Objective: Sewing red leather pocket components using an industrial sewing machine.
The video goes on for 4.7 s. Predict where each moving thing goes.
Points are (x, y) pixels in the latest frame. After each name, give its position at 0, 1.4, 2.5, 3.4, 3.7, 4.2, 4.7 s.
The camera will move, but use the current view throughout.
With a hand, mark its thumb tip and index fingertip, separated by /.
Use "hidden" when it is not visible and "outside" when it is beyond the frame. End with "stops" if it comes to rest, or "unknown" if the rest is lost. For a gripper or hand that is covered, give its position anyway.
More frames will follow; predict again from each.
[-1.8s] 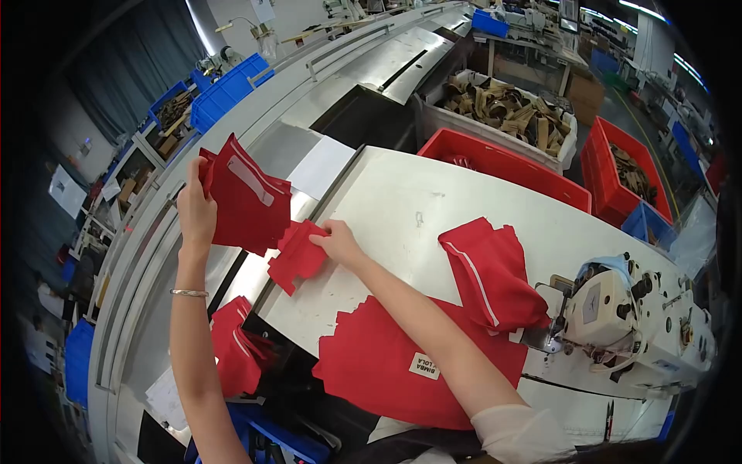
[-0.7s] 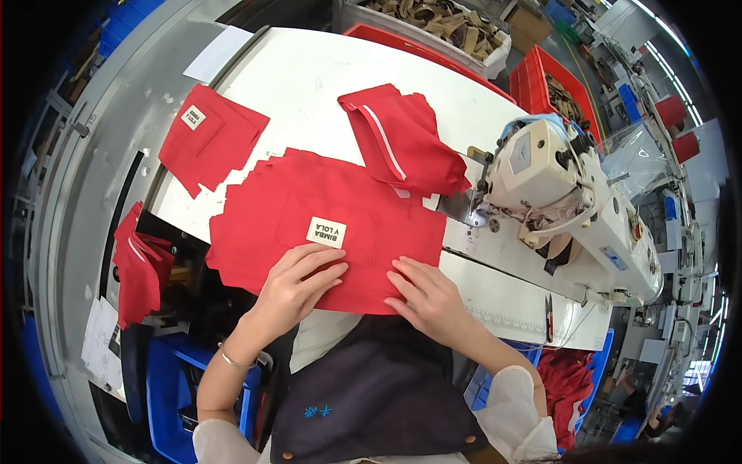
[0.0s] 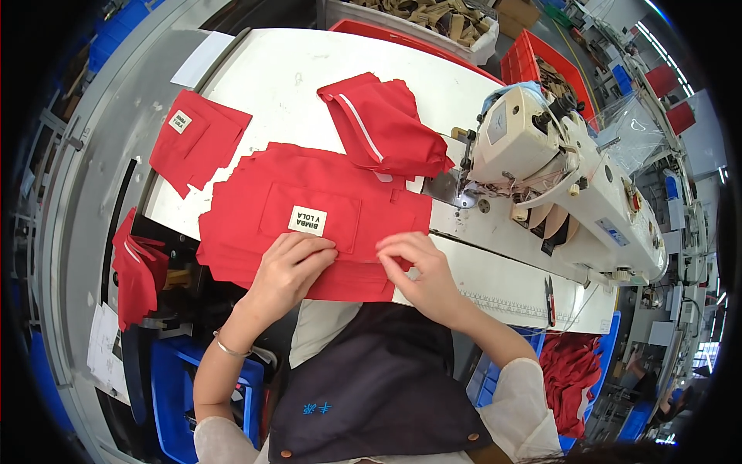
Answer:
stack of red labelled fabric panels: (313, 224) (311, 225) (311, 224) (304, 224) (304, 224) (304, 224) (289, 216)
small bunch of red labelled panels: (312, 210) (303, 206) (302, 206) (95, 135) (107, 147) (185, 151) (185, 151)
red panel with labelled pocket: hidden hidden hidden (294, 226) (294, 226) (294, 226) (285, 214)
left hand: (326, 262)/(330, 252) (310, 258)/(311, 249) (312, 277)/(311, 266) (69, 115)/(69, 93) (103, 81)/(99, 79) (216, 294)/(219, 282) (294, 308)/(311, 289)
right hand: (382, 265)/(384, 252) (379, 260)/(382, 251) (365, 285)/(369, 275) (398, 260)/(396, 239) (395, 263)/(392, 244) (316, 282)/(287, 244) (327, 233)/(300, 214)

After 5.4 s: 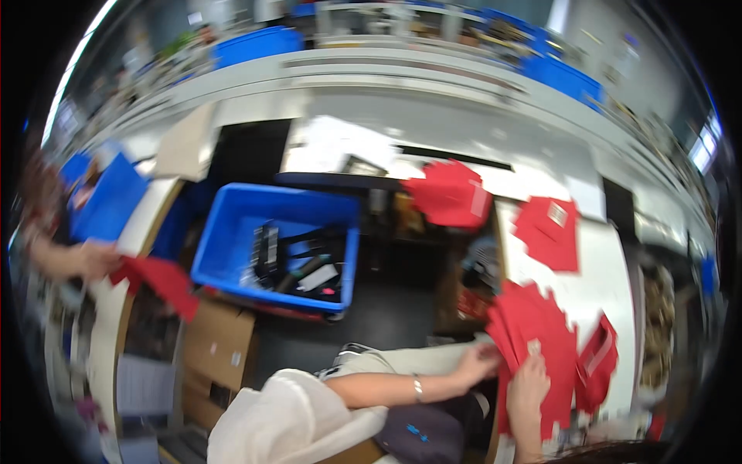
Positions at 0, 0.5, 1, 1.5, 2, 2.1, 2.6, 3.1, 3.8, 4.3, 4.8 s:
stack of red labelled fabric panels: (533, 346) (521, 329) (524, 340) (520, 354) stops
red fabric panel with white strip: (160, 282) (160, 282) (220, 289) (304, 297) (465, 253) (478, 212) (409, 113) (419, 198) (418, 196) (427, 198) (427, 198)
red panel with labelled pocket: (540, 343) (527, 327) (530, 339) (529, 353) (529, 353) (529, 353) (529, 353) (529, 353) (534, 354) (596, 298) (549, 219)
left hand: (498, 354)/(498, 347) (333, 304)/(293, 289) (197, 272)/(195, 263) (290, 296)/(300, 259) (461, 207)/(467, 209) (486, 177)/(488, 177) (422, 83)/(428, 79) (427, 186)/(430, 181) (449, 194)/(442, 184) (419, 250)/(430, 230) (394, 333)/(402, 318)
right hand: (520, 373)/(534, 354) (507, 370)/(534, 351) (515, 364)/(530, 349) (471, 377)/(513, 348) (487, 387)/(520, 367) (488, 387)/(520, 367) (490, 376)/(519, 351) (483, 375)/(514, 353) (490, 374)/(506, 363) (598, 274)/(596, 261) (574, 233)/(570, 222)

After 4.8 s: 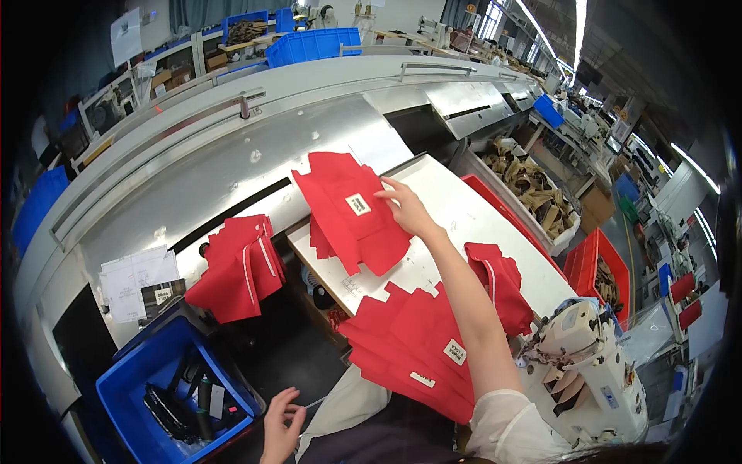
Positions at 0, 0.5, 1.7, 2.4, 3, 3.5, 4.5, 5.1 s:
stack of red labelled fabric panels: (408, 348) (422, 348) (383, 364) (386, 369) (400, 362) (398, 360) (400, 356) (405, 360)
red panel with labelled pocket: (438, 346) (438, 346) (430, 319) (422, 321) (420, 364) (416, 359) (422, 349) (425, 359)
left hand: (304, 412)/(299, 395) (383, 374)/(384, 364) (389, 393)/(381, 372) (379, 389)/(386, 371) (347, 381)/(389, 363) (348, 380)/(388, 363) (370, 382)/(394, 371) (374, 382)/(395, 372)
right hand: (393, 199)/(381, 193) (426, 396)/(431, 364) (420, 357)/(419, 347) (435, 376)/(419, 354) (406, 408)/(407, 397) (410, 398)/(401, 386) (403, 389)/(406, 374) (413, 401)/(408, 386)

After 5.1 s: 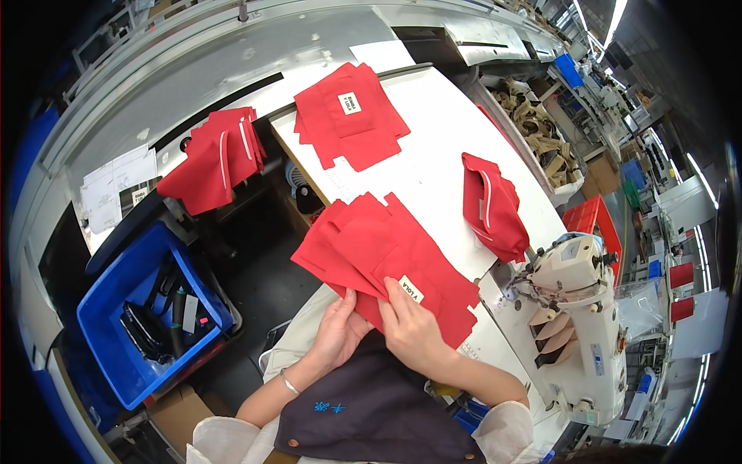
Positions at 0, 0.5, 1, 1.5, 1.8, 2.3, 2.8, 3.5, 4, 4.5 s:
stack of red labelled fabric panels: (385, 264) (408, 254) (414, 107) (376, 292) (357, 297) (212, 405) (211, 384) (398, 243) (396, 254) (396, 250)
red panel with labelled pocket: (407, 266) (417, 257) hidden hidden hidden hidden hidden (414, 242) (416, 250) (495, 183)
left hand: (348, 286)/(373, 279) (387, 301)/(395, 279) (376, 310)/(348, 277) (357, 321)/(354, 307) (314, 330)/(308, 317) (189, 419)/(192, 417) (177, 414)/(172, 394) (382, 281)/(402, 259) (367, 284)/(386, 254) (378, 287)/(405, 260)
right hand: (388, 315)/(385, 295) (394, 311)/(390, 293) (438, 219)/(412, 195) (382, 308)/(367, 296) (336, 326)/(309, 300) (261, 412)/(265, 428) (539, 435)/outside (421, 309)/(429, 290) (405, 300)/(411, 286) (546, 179)/(548, 169)

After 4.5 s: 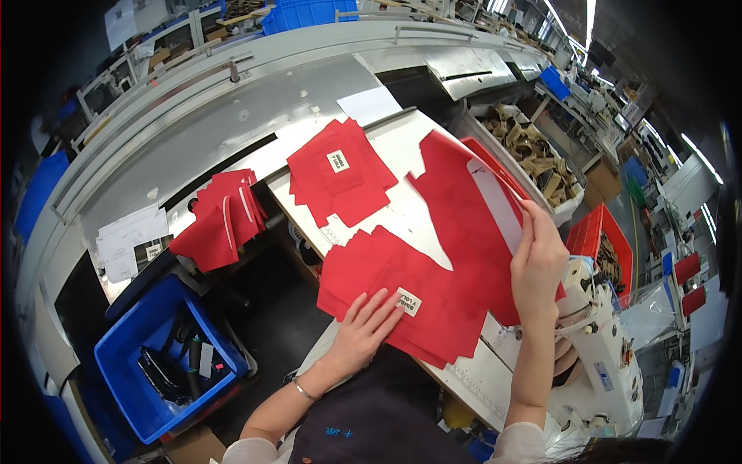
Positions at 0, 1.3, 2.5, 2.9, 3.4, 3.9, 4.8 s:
stack of red labelled fabric panels: (400, 297) (400, 297) (239, 443) outside outside stops
red panel with labelled pocket: (478, 226) (335, 175) stops
left hand: (378, 333)/(400, 307) (397, 339)/(411, 315) (228, 455)/(229, 453) outside (278, 448)/(263, 447) (270, 435)/(261, 432) (422, 323)/(435, 293)
right hand: (522, 217)/(523, 207) (385, 170)/(374, 160) outside (178, 455)/outside outside outside outside/(552, 461)

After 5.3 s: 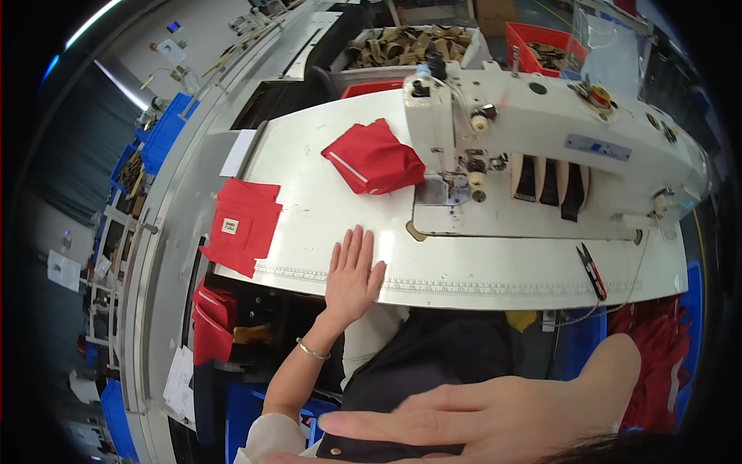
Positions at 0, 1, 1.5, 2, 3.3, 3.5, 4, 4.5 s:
sewn red pouch with white strip: (373, 158) (373, 158) (373, 158) (375, 159) (377, 248) (332, 228) (308, 219) (354, 206)
left hand: (382, 264)/(369, 233) (384, 263)/(367, 232) (379, 262)/(362, 229) (380, 207)/(379, 191) (327, 244)/(346, 237) (298, 245)/(305, 228) (281, 212)/(290, 195) (306, 215)/(310, 201)
right hand: (511, 436)/(460, 404) outside outside (515, 358)/(496, 338) (414, 251)/(412, 213) (390, 247)/(386, 204) (341, 247)/(338, 209) (462, 291)/(460, 280)

